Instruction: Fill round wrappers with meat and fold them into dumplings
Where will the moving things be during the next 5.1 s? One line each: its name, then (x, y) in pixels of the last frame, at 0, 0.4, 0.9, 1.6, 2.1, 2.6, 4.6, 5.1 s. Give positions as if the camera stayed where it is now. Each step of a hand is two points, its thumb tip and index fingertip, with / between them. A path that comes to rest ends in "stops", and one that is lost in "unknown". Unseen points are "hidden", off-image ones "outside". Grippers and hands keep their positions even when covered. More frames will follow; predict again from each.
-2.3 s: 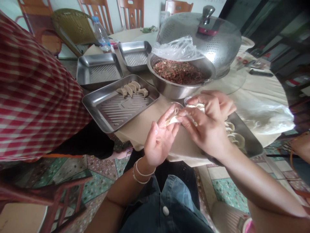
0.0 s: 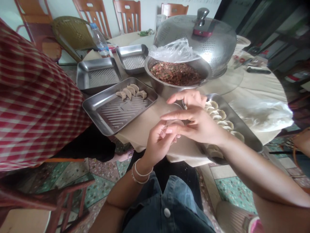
filled dumpling: (170, 128) (169, 129) (169, 126) (171, 126) (171, 124) (168, 131) (135, 94) (139, 94)
left hand: (177, 128)/(180, 128) (168, 124)/(173, 119) (168, 121)/(169, 122) (165, 120)/(169, 122) (162, 121)/(167, 114) (160, 119)/(173, 115) (127, 129)/(136, 127) (131, 129)/(138, 127)
right hand: (165, 127)/(161, 123) (178, 155)/(184, 108) (164, 155)/(174, 118) (156, 161)/(179, 123) (170, 133)/(172, 122) (168, 134)/(171, 125) (127, 89)/(135, 93) (132, 92)/(133, 91)

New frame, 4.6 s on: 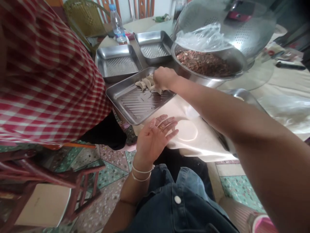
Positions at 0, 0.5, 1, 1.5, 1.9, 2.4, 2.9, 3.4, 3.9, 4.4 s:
filled dumpling: (155, 84) (159, 84) (163, 85) stops
round dumpling wrapper: (186, 131) (186, 131) (186, 131) (188, 129) (203, 121) (219, 126) (210, 118) (214, 117) (211, 117) (207, 119)
metal filling spoon: hidden hidden hidden hidden hidden hidden hidden (226, 69) (217, 58) (217, 57)
left hand: (155, 118)/(165, 117) (158, 119)/(166, 118) (165, 117)/(171, 115) (166, 117)/(172, 115) (164, 115)/(169, 112) (193, 118)/(204, 114) (190, 114)/(195, 105) (189, 117)/(201, 110) (188, 116)/(199, 108) (185, 117)/(195, 108)
right hand: (150, 78)/(156, 83) (158, 80)/(158, 80) (188, 139)/(188, 135) (190, 134)/(191, 137) (202, 117)/(198, 119) (219, 114)/(213, 111) (228, 81)/(228, 65) (231, 68)/(226, 67) (225, 45)/(224, 59) (227, 36)/(221, 52)

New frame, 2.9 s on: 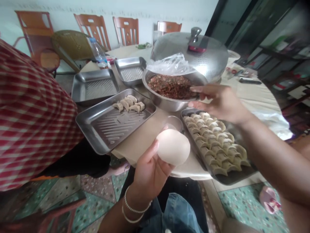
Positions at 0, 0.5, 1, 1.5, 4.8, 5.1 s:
round dumpling wrapper: (173, 147) (174, 146) (174, 146) (172, 146) (178, 168) (169, 169)
metal filling spoon: hidden (191, 92) (182, 83) (180, 82) (180, 96) hidden
left hand: (159, 139)/(165, 128) (159, 142)/(168, 135) (159, 141)/(167, 133) (157, 142)/(165, 131) (165, 154)/(182, 156) (159, 155)/(174, 149)
right hand: (189, 106)/(189, 90) (194, 92)/(191, 90) (186, 73)/(189, 83) (185, 68)/(184, 79) (179, 91)/(187, 97) (185, 126)/(184, 116)

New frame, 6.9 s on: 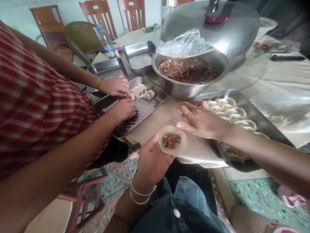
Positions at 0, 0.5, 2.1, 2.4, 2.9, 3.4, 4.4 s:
round dumpling wrapper: (172, 140) (185, 147) (182, 149) (188, 152) (181, 150) (180, 137) (180, 137)
left hand: (158, 133)/(171, 125) (169, 134)/(190, 130) (164, 136)/(188, 134) (169, 137)/(197, 139) (172, 140)/(192, 140) (169, 136)/(185, 126) (184, 151)/(180, 128)
right hand: (178, 124)/(177, 112) (191, 177)/(181, 141) (207, 187)/(203, 177) (200, 168)/(196, 173) (188, 149)/(188, 145) (191, 138)/(191, 135) (188, 137)/(188, 134)

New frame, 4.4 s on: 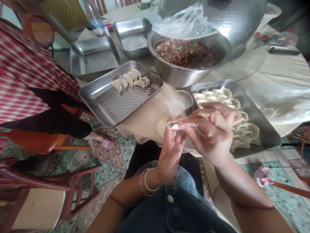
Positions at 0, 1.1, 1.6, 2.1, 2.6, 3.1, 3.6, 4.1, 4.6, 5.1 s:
round dumpling wrapper: (175, 125) (174, 137) (173, 133) (175, 131) (174, 129) (173, 129) (179, 135) (178, 134) (175, 140) (170, 135)
left hand: (179, 139)/(175, 116) (183, 140)/(183, 121) (178, 133)/(180, 126) (172, 127)/(172, 126) (170, 122)/(176, 117) (171, 127)/(176, 127) (168, 122)/(180, 116) (173, 122)/(186, 119) (163, 120)/(191, 130) (161, 118)/(180, 121)
right hand: (183, 126)/(183, 122) (177, 136)/(172, 131) (174, 151)/(181, 121) (167, 165)/(180, 118) (167, 151)/(173, 120) (170, 157)/(182, 121) (185, 132)/(183, 131) (184, 137)/(186, 132) (180, 145)/(180, 137) (177, 139)/(179, 132)

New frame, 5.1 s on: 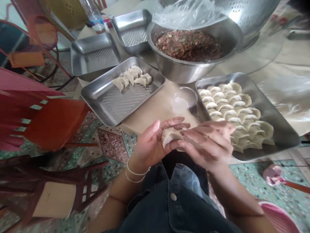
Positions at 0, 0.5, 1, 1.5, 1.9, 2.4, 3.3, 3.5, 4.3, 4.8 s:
round dumpling wrapper: (171, 136) (133, 87) (137, 84) stops
round dumpling wrapper: (170, 126) (170, 126) (170, 126) (170, 126) (170, 126) (170, 126) (167, 128) (165, 127) (166, 124) (185, 128)
left hand: (162, 119)/(183, 121) (137, 91)/(140, 85) (136, 85)/(138, 85) (139, 79)/(139, 75) (163, 129)/(165, 125) (164, 136)/(165, 135) (166, 132)/(166, 134) (159, 124)/(162, 122) (156, 117)/(171, 117) (169, 116)/(188, 116)
right hand: (179, 140)/(182, 134) (185, 137)/(183, 135) (187, 138)/(186, 139) (179, 137)/(177, 132) (172, 138)/(173, 137) (175, 136)/(173, 137) (169, 135)/(169, 136) (170, 129)/(171, 133) unknown

